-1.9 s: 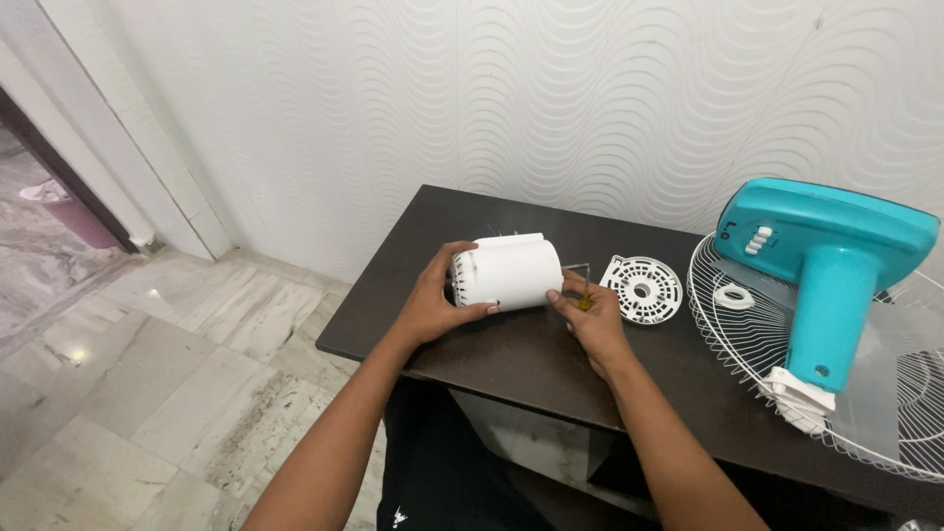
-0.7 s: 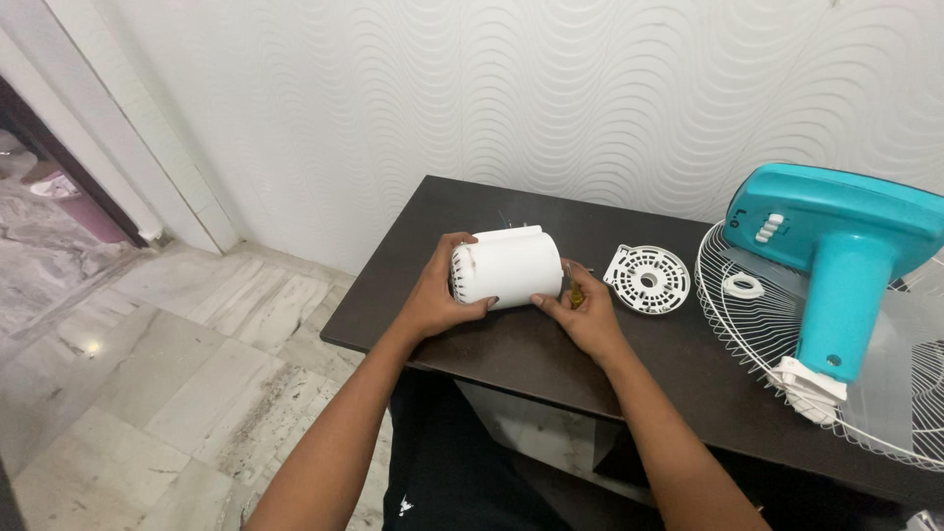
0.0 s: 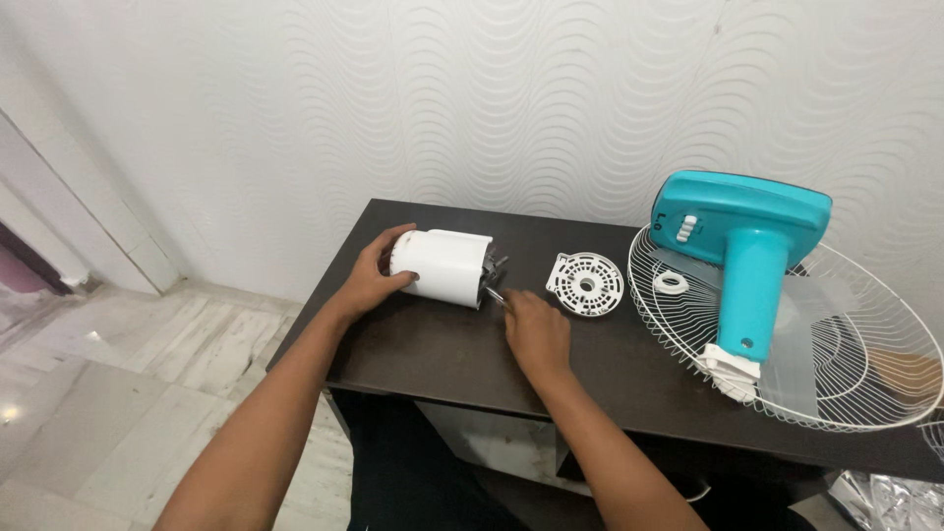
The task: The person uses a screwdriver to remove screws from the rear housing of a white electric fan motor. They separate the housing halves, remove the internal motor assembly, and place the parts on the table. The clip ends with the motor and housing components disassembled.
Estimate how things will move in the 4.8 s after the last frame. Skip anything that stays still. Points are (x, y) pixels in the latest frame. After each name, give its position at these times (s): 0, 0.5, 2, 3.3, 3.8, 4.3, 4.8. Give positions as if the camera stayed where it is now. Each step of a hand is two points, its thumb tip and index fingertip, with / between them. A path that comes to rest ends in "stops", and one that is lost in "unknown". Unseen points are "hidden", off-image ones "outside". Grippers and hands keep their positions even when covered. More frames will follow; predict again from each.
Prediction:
white cylindrical motor housing: (441, 267) (447, 259) (441, 231) stops
grey metal fan motor: (491, 274) (483, 284) (502, 295) stops
left hand: (414, 277)/(415, 227) (412, 260)/(408, 229) (481, 320)/(482, 258) (466, 288)/(457, 279) (463, 305)/(466, 274) stops
right hand: (507, 306)/(507, 292) (515, 317)/(512, 307) (534, 323)/(550, 320) (544, 317)/(550, 319) (547, 312)/(554, 310) (548, 305)/(557, 308) (548, 316)/(548, 306)

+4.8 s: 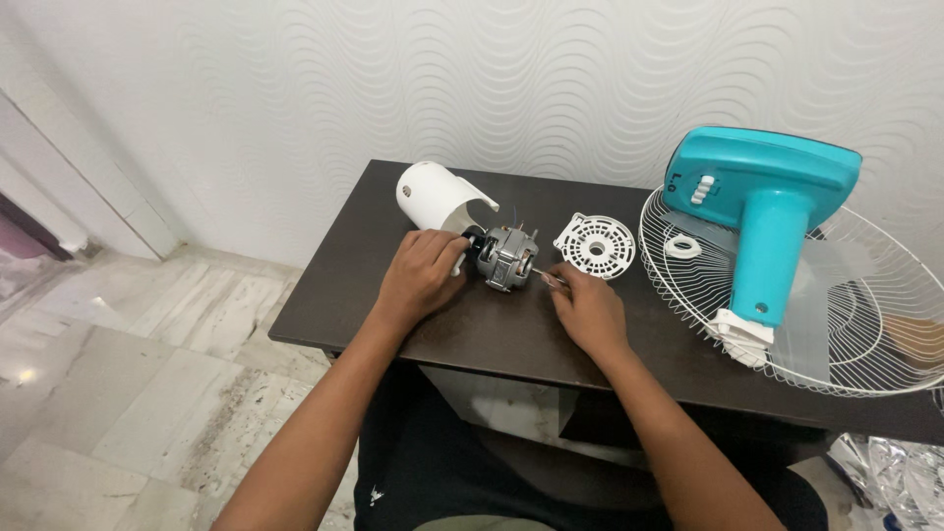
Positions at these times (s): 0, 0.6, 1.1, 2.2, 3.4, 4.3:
yellow-handled screwdriver: hidden hidden hidden (651, 277) (638, 280) (598, 287)
small white knob pin: (459, 264) (454, 251) (449, 245) (610, 267) hidden (716, 273)
left hand: (460, 271)/(465, 241) (471, 270)/(456, 234) (470, 263)/(437, 244) (601, 287)/(612, 242) (549, 295)/(551, 273) (550, 296)/(550, 275)
right hand: (551, 285)/(551, 275) (546, 283)/(553, 280) (543, 279)/(556, 279) (607, 292)/(610, 258) (643, 288)/(651, 271) (618, 279)/(614, 275)

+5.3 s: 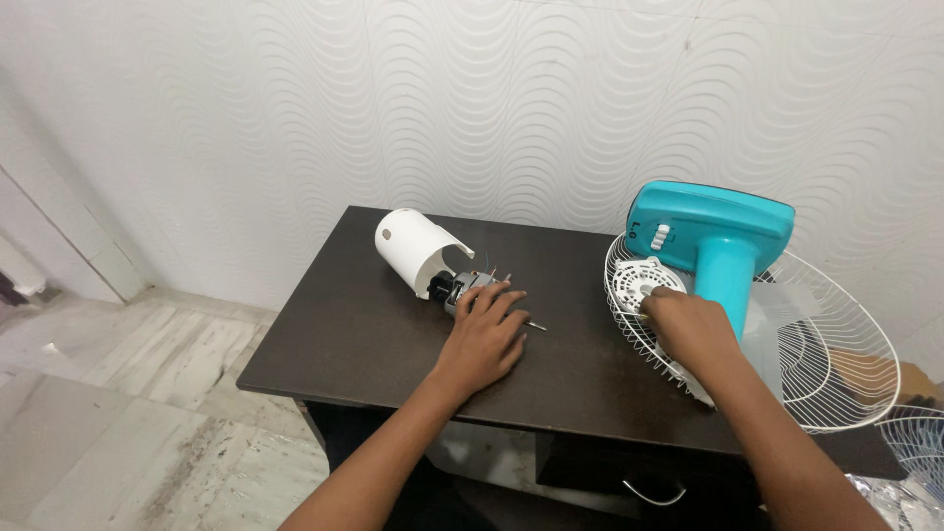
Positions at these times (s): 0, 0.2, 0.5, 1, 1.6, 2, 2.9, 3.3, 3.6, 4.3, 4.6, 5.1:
grey metal fan motor: (468, 291) (468, 291) (468, 291) (468, 291) (468, 291) (478, 294) (532, 292) (530, 278) (533, 277) (538, 288) stops
yellow-handled screwdriver: (614, 308) (622, 304) (634, 299) (630, 300) (632, 295) hidden hidden hidden hidden hidden (598, 327) (593, 321)
left hand: (522, 338)/(525, 317) (521, 338)/(523, 317) (521, 338)/(523, 317) (521, 339)/(523, 316) (518, 335)/(514, 298) (466, 288)/(438, 255) (529, 330)/(536, 274) (529, 316)/(531, 253) (533, 303)/(519, 255) (525, 287)/(522, 264) (524, 289)/(513, 279) (529, 299)/(524, 273)
right hand: (653, 321)/(655, 320) (652, 310)/(648, 309) (638, 306)/(643, 300) (633, 316)/(642, 310) (625, 305)/(631, 294) (526, 332)/(525, 309) (567, 335)/(571, 338) (572, 317)/(578, 314) (578, 322)/(598, 296) (574, 332)/(582, 306) (590, 336)/(600, 308) (586, 325)/(586, 296)

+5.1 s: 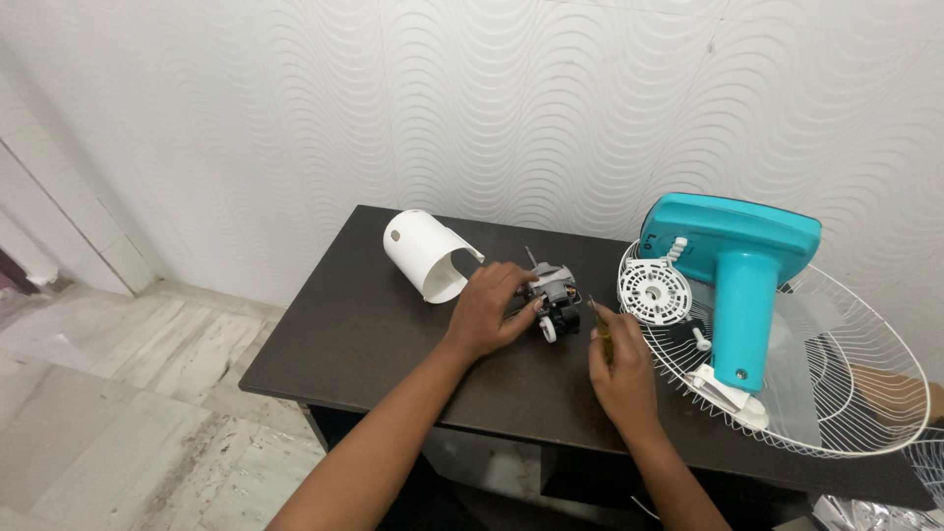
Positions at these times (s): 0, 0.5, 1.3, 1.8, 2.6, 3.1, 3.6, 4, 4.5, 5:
left hand: (539, 308)/(534, 281) (547, 324)/(546, 280) (536, 315)/(550, 273) (542, 309)/(551, 274) (538, 308)/(552, 276) (555, 318)/(540, 276) (565, 335)/(562, 287) (540, 302)/(534, 273) (530, 310)/(546, 277) (530, 308)/(547, 277)
right hand: (596, 335)/(596, 306) (595, 334)/(604, 320) (596, 332)/(599, 321) (589, 336)/(592, 323) (584, 337)/(591, 325) (601, 331)/(610, 321) (601, 333)/(610, 323) (600, 333)/(603, 322) stops

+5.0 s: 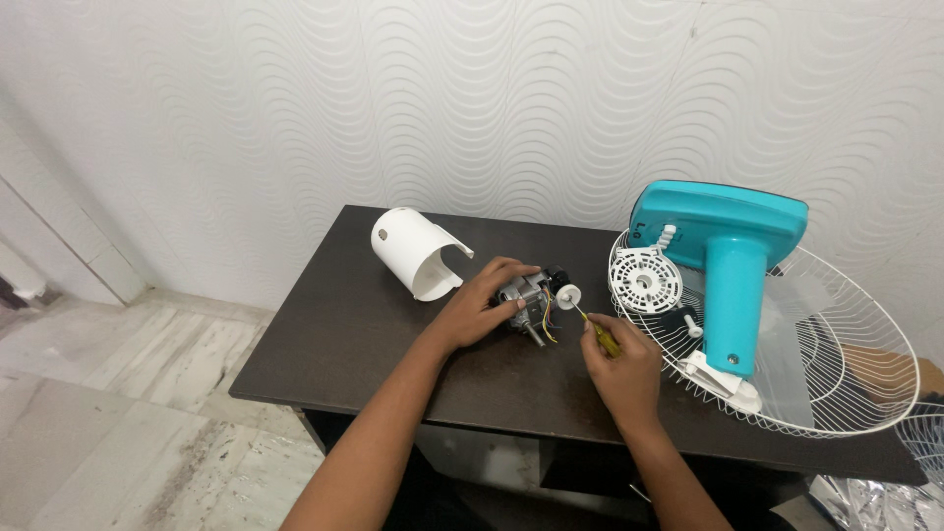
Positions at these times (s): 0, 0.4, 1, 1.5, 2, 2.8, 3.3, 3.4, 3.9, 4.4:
left hand: (521, 303)/(538, 271) (536, 293)/(539, 267) (567, 292)/(544, 268) (554, 291)/(548, 263) (547, 295)/(546, 266) stops

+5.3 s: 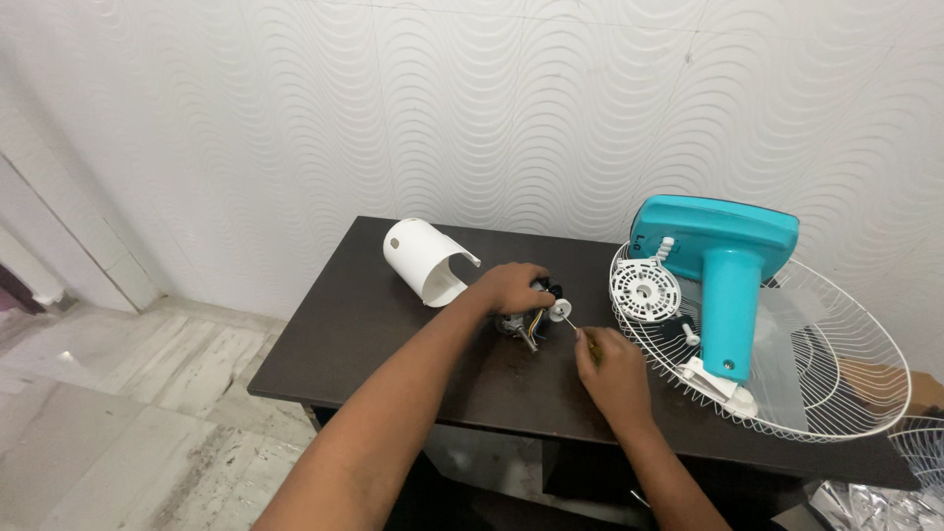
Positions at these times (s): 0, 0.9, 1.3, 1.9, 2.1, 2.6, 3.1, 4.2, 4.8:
yellow-handled screwdriver: (586, 339) (581, 336) (586, 339) (587, 340) (585, 340) (585, 344) (579, 347) (551, 334) (555, 332)
left hand: (549, 302)/(545, 278) (549, 301)/(545, 279) (547, 301)/(545, 283) (549, 300)/(545, 276) (549, 300)/(546, 279) (551, 298)/(545, 272) (545, 289)/(540, 268) (535, 274)/(526, 259) (536, 275)/(529, 259)
right hand: (578, 334)/(580, 329) (575, 340)/(579, 327) (579, 335)/(582, 329) (579, 337)/(585, 333) (576, 337)/(584, 334) (575, 339)/(585, 339) (569, 347)/(584, 346) (530, 338)/(535, 330) (537, 338)/(544, 324)

